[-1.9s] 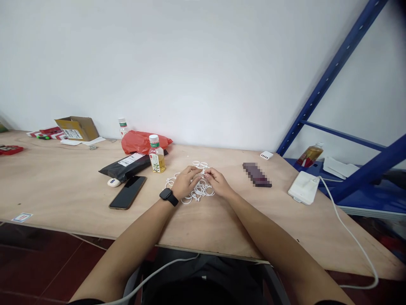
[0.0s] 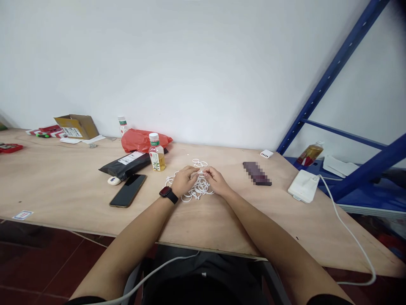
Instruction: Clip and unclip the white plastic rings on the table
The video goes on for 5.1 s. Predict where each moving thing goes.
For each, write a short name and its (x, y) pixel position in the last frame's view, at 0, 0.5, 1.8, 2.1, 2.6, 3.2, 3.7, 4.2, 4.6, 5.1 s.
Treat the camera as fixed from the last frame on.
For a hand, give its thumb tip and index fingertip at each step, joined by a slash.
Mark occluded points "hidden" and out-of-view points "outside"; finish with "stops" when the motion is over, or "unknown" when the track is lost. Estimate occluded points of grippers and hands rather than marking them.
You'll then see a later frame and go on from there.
white plastic ring: (204, 164) (204, 164) (207, 170) (202, 175) (201, 176) (201, 177) (200, 175) hidden hidden hidden
white plastic ring: (196, 161) (196, 161) (196, 161) (196, 161) (196, 161) (196, 161) (196, 161) (196, 160) (211, 176) (206, 177)
left hand: (197, 174)/(201, 170) (198, 176)/(200, 175) (196, 176)/(200, 173) (200, 177)/(204, 173) (199, 177)/(203, 174) (199, 177)/(204, 175) (193, 176)/(199, 174) (203, 182)/(202, 184) (205, 181)/(204, 182) (204, 179)/(207, 173)
right hand: (204, 173)/(203, 174) (201, 174)/(200, 176) (209, 170)/(208, 172) (206, 173)/(204, 176) (204, 174)/(203, 177) (204, 174)/(203, 177) (202, 173)/(200, 175) (201, 167)/(195, 163) (216, 178)/(213, 179) (209, 180)/(208, 183)

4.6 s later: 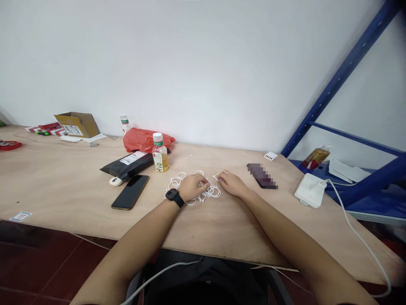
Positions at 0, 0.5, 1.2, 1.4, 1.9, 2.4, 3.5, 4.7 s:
white plastic ring: (216, 178) (211, 180) (209, 181) (210, 181) (213, 181) (222, 180) (207, 181) hidden
left hand: (209, 184)/(208, 184) (209, 181)/(212, 176) (210, 182)/(208, 182) (210, 182)/(209, 182) (212, 182)/(211, 184) (202, 181)/(205, 178) (202, 180)/(206, 178) (218, 186)/(211, 177)
right hand: (220, 180)/(217, 181) (214, 183)/(213, 186) (212, 182)/(208, 178) (211, 182)/(207, 178) (214, 182)/(210, 182) (229, 183)/(218, 178) (210, 182)/(206, 182) (215, 193)/(212, 178)

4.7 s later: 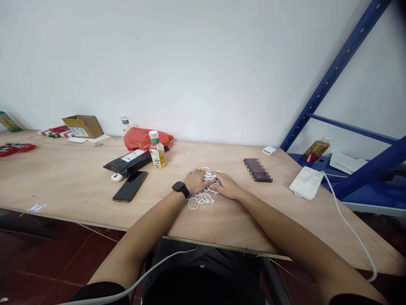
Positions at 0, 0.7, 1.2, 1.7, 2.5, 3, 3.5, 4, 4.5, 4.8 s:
white plastic ring: hidden (213, 176) (213, 170) (208, 170) (209, 172) (215, 164) stops
left hand: (213, 180)/(208, 172) (209, 175)/(210, 175) (205, 172)/(206, 172) (206, 171)/(208, 167) (209, 174)/(210, 172) (204, 169)/(204, 161) (208, 179)/(207, 177) (201, 172)/(201, 173) (204, 170)/(203, 167) (205, 171)/(205, 170)
right hand: (210, 186)/(208, 173) (216, 175)/(212, 176) (217, 169)/(213, 170) (208, 170)/(206, 167) (211, 173)/(209, 171) (217, 164)/(213, 164) (208, 163)/(210, 165) (208, 172)/(210, 176) (209, 173)/(208, 176) (207, 170)/(206, 169)

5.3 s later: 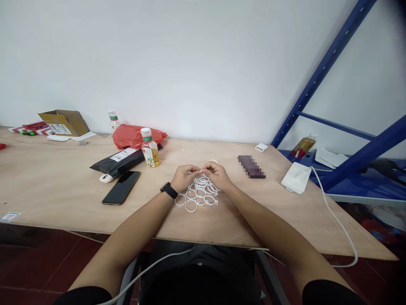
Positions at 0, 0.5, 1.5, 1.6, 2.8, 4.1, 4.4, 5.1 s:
white plastic ring: (202, 171) (216, 161) (222, 164) stops
white plastic ring: hidden hidden (203, 170) (202, 170) (215, 158) stops
white plastic ring: hidden hidden hidden hidden (199, 174) (202, 170) (202, 169) (212, 163)
left hand: (202, 171)/(201, 172) (201, 174)/(202, 168) (203, 172)/(204, 172) (202, 172)/(203, 173) (195, 179)/(199, 177) (201, 171)/(201, 172) (201, 170)/(201, 171) (204, 179)/(203, 180)
right hand: (201, 169)/(203, 171) (216, 162)/(212, 160) (204, 171)/(203, 170) (202, 171)/(202, 170) (206, 175)/(201, 175) (203, 169)/(201, 169) (203, 169)/(200, 170) (215, 166)/(209, 166)

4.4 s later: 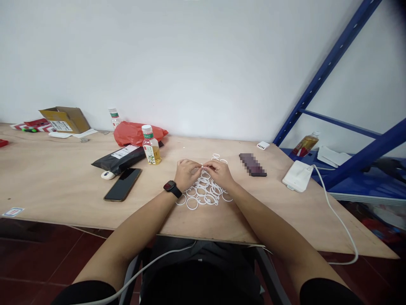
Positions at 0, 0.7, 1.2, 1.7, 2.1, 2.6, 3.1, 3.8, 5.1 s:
white plastic ring: (203, 167) (213, 161) (216, 160) hidden hidden hidden hidden hidden hidden
white plastic ring: hidden (206, 175) (202, 169) (205, 168) (203, 167) (203, 167) (210, 159) (214, 162) hidden
left hand: (202, 168)/(202, 168) (205, 177)/(204, 178) (204, 174)/(203, 178) (207, 175)/(206, 168) (206, 173)/(205, 167) (204, 168)/(204, 168) (202, 171)/(204, 167) (199, 169)/(200, 171) (202, 168)/(202, 165)
right hand: (204, 166)/(201, 167) (216, 164)/(210, 164) (207, 170)/(202, 167) (207, 165)/(207, 164) (205, 167)/(205, 164) (205, 167)/(203, 167) (213, 162)/(209, 163) (219, 172)/(217, 173) (205, 168)/(202, 168)

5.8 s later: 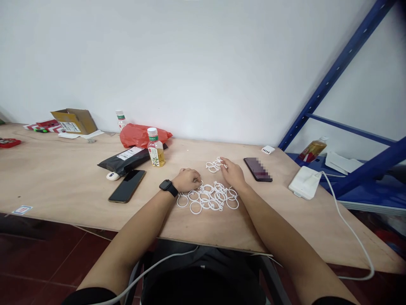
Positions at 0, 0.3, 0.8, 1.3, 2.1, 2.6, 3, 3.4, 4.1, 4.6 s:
white plastic ring: (200, 181) (199, 177) (199, 177) (206, 172) (210, 166) (208, 168) (208, 168) (208, 168) hidden hidden
white plastic ring: hidden hidden hidden hidden hidden hidden (204, 187) (204, 176) (206, 172) (207, 171)
left hand: (200, 184)/(201, 185) (196, 178)/(196, 181) (199, 178)/(201, 178) (207, 176)/(210, 170) (205, 172)/(207, 168) (203, 183)/(203, 185) (198, 185)/(201, 184) (199, 173)/(202, 172) (207, 173)/(208, 173) (207, 173)/(208, 174)
right hand: (222, 166)/(220, 158) (216, 172)/(211, 171) (208, 178)/(205, 174) (208, 172)/(206, 172) (215, 166)/(212, 166) (214, 172)/(212, 170) (207, 181)/(205, 179) (211, 181)/(205, 179) (208, 173)/(206, 172) (208, 172)/(207, 173)

